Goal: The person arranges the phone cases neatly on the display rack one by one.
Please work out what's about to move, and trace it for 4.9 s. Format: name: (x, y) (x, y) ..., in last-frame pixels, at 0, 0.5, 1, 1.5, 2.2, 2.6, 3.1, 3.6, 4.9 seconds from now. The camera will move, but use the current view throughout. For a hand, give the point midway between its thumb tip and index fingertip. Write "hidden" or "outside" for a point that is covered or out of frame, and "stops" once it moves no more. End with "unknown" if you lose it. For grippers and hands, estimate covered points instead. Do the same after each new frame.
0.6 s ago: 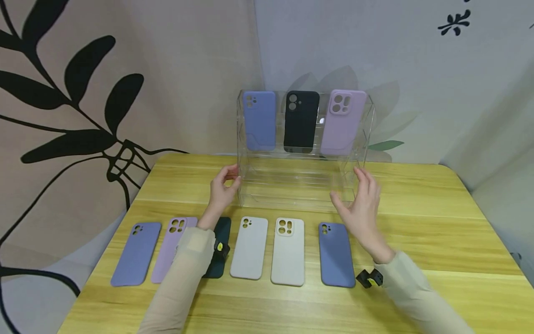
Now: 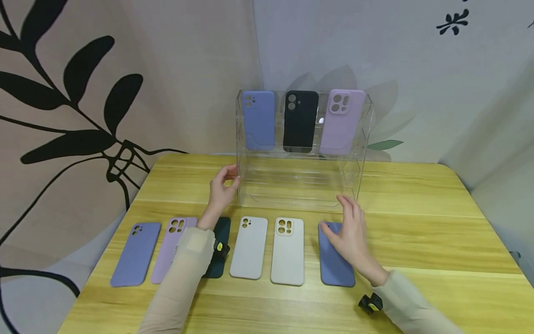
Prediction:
periwinkle blue phone case: (335, 256) (335, 256) (334, 256) (334, 256) (328, 234) (325, 223) (319, 209) (303, 196) (260, 141)
right hand: (324, 210) (319, 224) (316, 227) (317, 230) (314, 207) (313, 198) (307, 185) (294, 173) (252, 123)

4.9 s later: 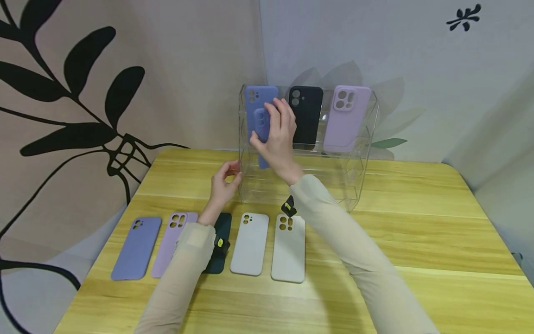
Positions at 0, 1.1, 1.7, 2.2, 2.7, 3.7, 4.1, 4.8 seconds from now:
periwinkle blue phone case: (263, 137) (257, 146) (258, 148) (263, 149) stops
right hand: (255, 119) (248, 132) (249, 133) (269, 134) (290, 140) (356, 152) (365, 155) (361, 156)

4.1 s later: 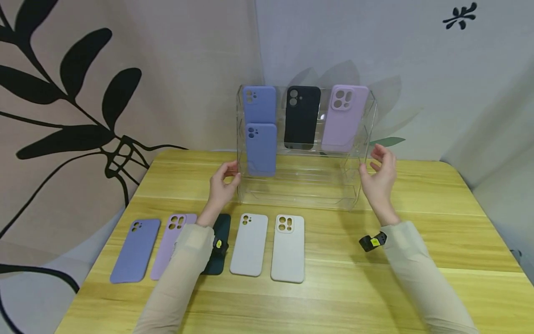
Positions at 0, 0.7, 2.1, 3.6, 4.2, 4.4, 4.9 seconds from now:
periwinkle blue phone case: (135, 250) (135, 250) (135, 250) (145, 247) (157, 229) (161, 225) (180, 213)
left hand: (234, 170) (233, 170) (153, 213) (152, 215) (162, 199) (167, 195) (186, 185)

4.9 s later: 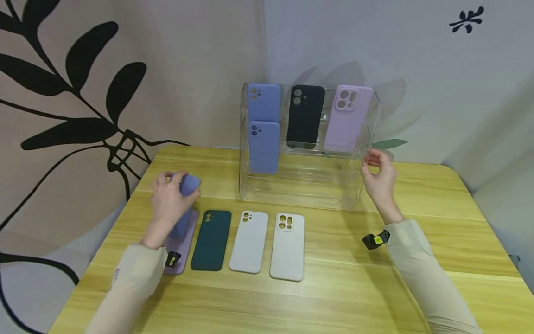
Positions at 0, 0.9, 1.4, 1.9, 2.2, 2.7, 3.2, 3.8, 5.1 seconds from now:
periwinkle blue phone case: (184, 209) (225, 185) (261, 162) (299, 139) (307, 137) (307, 143) (307, 145) (307, 147) (303, 149)
left hand: (189, 181) (230, 158) (263, 134) (299, 112) (310, 113) (312, 121) (312, 126) (311, 127) (303, 162)

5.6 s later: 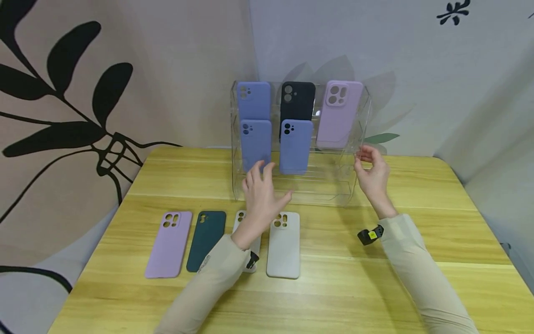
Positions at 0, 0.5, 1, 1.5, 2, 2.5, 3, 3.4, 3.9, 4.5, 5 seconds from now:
lilac phone case: (169, 244) (169, 244) (169, 244) (169, 244) (176, 246) (177, 247) (179, 240) (191, 230) (201, 224) (217, 213) (240, 205)
left hand: (278, 177) (248, 190) (199, 200) (176, 210) (181, 217) (181, 218) (184, 209) (196, 201) (207, 195) (224, 185) (248, 178)

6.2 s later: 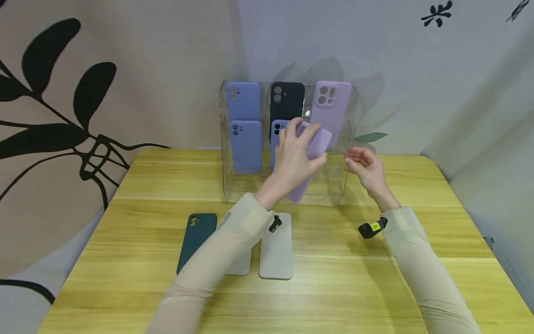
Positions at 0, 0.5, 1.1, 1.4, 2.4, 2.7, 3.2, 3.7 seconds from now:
lilac phone case: (308, 163) (332, 128) (331, 133) (330, 138) (327, 145) stops
left hand: (318, 140) (337, 102) (336, 110) (334, 116) (335, 127) (334, 122) (317, 128) (295, 144)

